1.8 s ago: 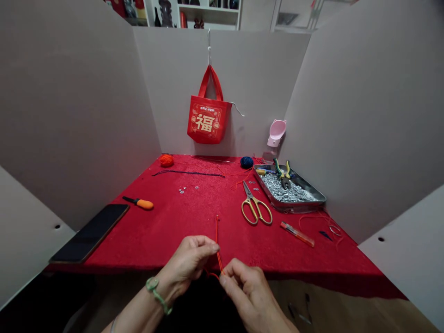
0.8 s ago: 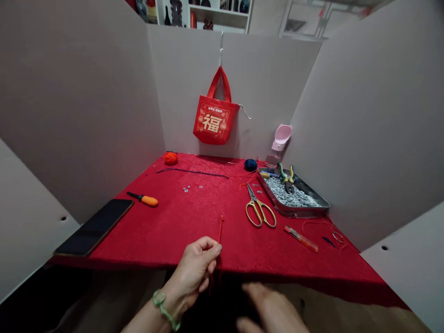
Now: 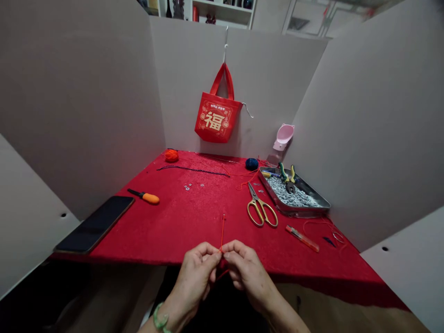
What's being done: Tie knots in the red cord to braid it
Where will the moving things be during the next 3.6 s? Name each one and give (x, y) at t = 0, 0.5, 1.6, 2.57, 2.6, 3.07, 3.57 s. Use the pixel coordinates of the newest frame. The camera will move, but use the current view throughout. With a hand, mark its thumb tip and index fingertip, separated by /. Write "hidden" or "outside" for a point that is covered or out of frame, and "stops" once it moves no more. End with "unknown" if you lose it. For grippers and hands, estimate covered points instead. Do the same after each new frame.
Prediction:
red braided cord: (221, 248) (221, 248) (223, 249) (227, 251) (227, 251) (229, 256) (224, 244)
left hand: (224, 248)/(220, 258) (219, 253)/(219, 256) (173, 289)/(185, 274) (230, 244)/(227, 257) (231, 245)/(228, 257) (230, 246)/(228, 253) (229, 248)/(225, 257)
right hand: (225, 252)/(223, 254) (226, 254)/(222, 255) (223, 246)/(225, 255) (228, 255)/(229, 268) (228, 256)/(229, 269) (234, 297)/(230, 305) unknown

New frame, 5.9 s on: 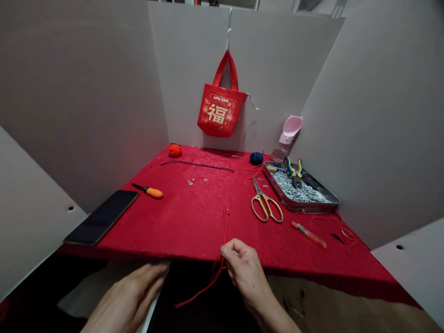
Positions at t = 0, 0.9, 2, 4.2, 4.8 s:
red braided cord: (223, 254) (229, 247) (227, 243) (224, 244) (227, 247)
left hand: (170, 276)/(177, 262) (218, 249)/(227, 250) (230, 243)/(227, 253) unknown
right hand: (222, 245)/(228, 259) (229, 253)/(229, 267) (245, 315)/(240, 297) (224, 246)/(228, 259) (227, 249)/(227, 262)

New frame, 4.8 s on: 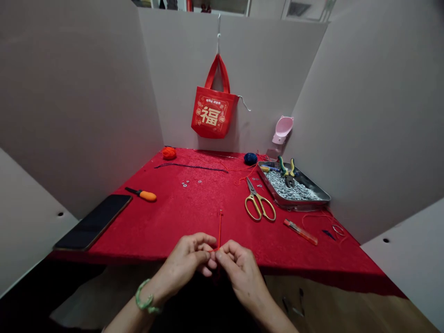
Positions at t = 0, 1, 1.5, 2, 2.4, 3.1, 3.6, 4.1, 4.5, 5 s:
red braided cord: (219, 247) (223, 258) (216, 245) (217, 249) (216, 252) (220, 255) (220, 249) (221, 249) (219, 250) (222, 255)
left hand: (210, 254)/(217, 244) (225, 249)/(224, 257) (218, 245)/(221, 253) (218, 249)/(222, 255) (215, 256)/(216, 260) (177, 320)/(191, 315) (208, 260)/(208, 243) (220, 257)/(216, 237) (218, 254)/(216, 244) (221, 254)/(220, 250)
right hand: (218, 249)/(218, 262) (226, 318)/(224, 327) (223, 264)/(227, 234) (220, 255)/(214, 255) (220, 257)/(217, 266) (220, 252)/(223, 263) (219, 253)/(219, 266) (220, 253)/(220, 265) (220, 252)/(218, 262) (223, 263)/(222, 278)

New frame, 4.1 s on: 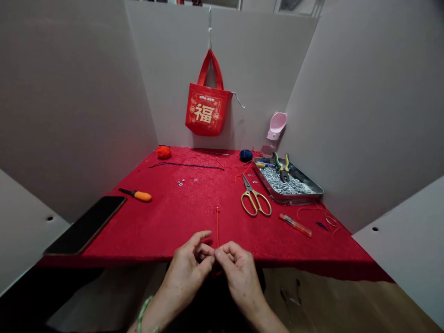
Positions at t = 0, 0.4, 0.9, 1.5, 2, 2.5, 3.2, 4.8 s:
red braided cord: (218, 246) (216, 246) (218, 251) (221, 254) (223, 252) (211, 242) (211, 239) (214, 248)
left hand: (217, 254)/(213, 234) (215, 250)/(212, 241) (218, 250)/(216, 246) (222, 243)/(217, 256) (225, 244)/(223, 255) (215, 243)/(211, 252) (213, 244)/(215, 252) (182, 297)/(195, 298)
right hand: (217, 250)/(217, 261) (216, 249)/(215, 259) (220, 259)/(219, 274) (225, 265)/(226, 278) (247, 283)/(244, 285) unknown

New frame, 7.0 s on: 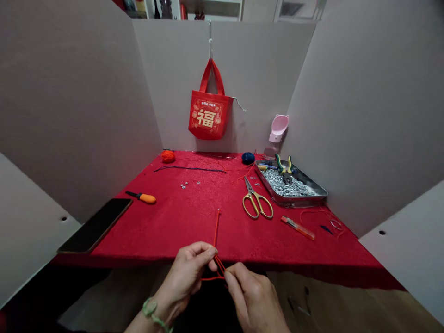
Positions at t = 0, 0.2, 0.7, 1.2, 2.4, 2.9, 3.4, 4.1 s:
red braided cord: (216, 253) (217, 250) (211, 244) (208, 243) (213, 252) (215, 247) (217, 249) (216, 256)
left hand: (217, 246)/(216, 257) (218, 247)/(218, 255) (214, 245)/(215, 254) (209, 248)/(214, 255) (187, 292)/(203, 287) (182, 273)/(191, 256) (216, 253)/(214, 240) (211, 264)/(222, 257)
right hand: (228, 275)/(226, 282) (223, 303)/(221, 310) (228, 274)/(228, 252) (208, 254)/(206, 253) (210, 249)/(217, 260) (212, 250)/(218, 265) (216, 251)/(218, 264) (216, 268)/(216, 279)

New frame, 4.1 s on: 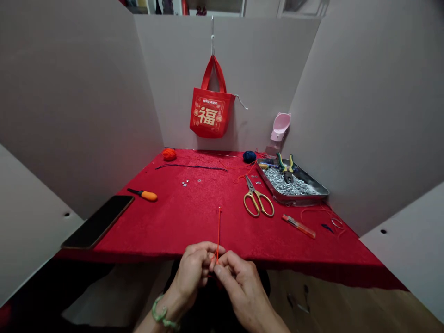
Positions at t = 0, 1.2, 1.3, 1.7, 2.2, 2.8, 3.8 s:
red braided cord: (217, 253) (221, 256) (219, 256) (214, 248) (217, 239) (217, 235) (202, 217)
left hand: (212, 261)/(223, 254) (222, 250)/(219, 257) (221, 251)/(218, 257) (218, 247)/(213, 253) (220, 245)/(214, 255) (218, 238)/(214, 250) (200, 219)/(198, 229)
right hand: (217, 265)/(217, 276) (222, 317)/(223, 328) outside (246, 268)/(243, 274) (221, 209)/(221, 213) (221, 205)/(221, 211) (224, 192)/(226, 189)

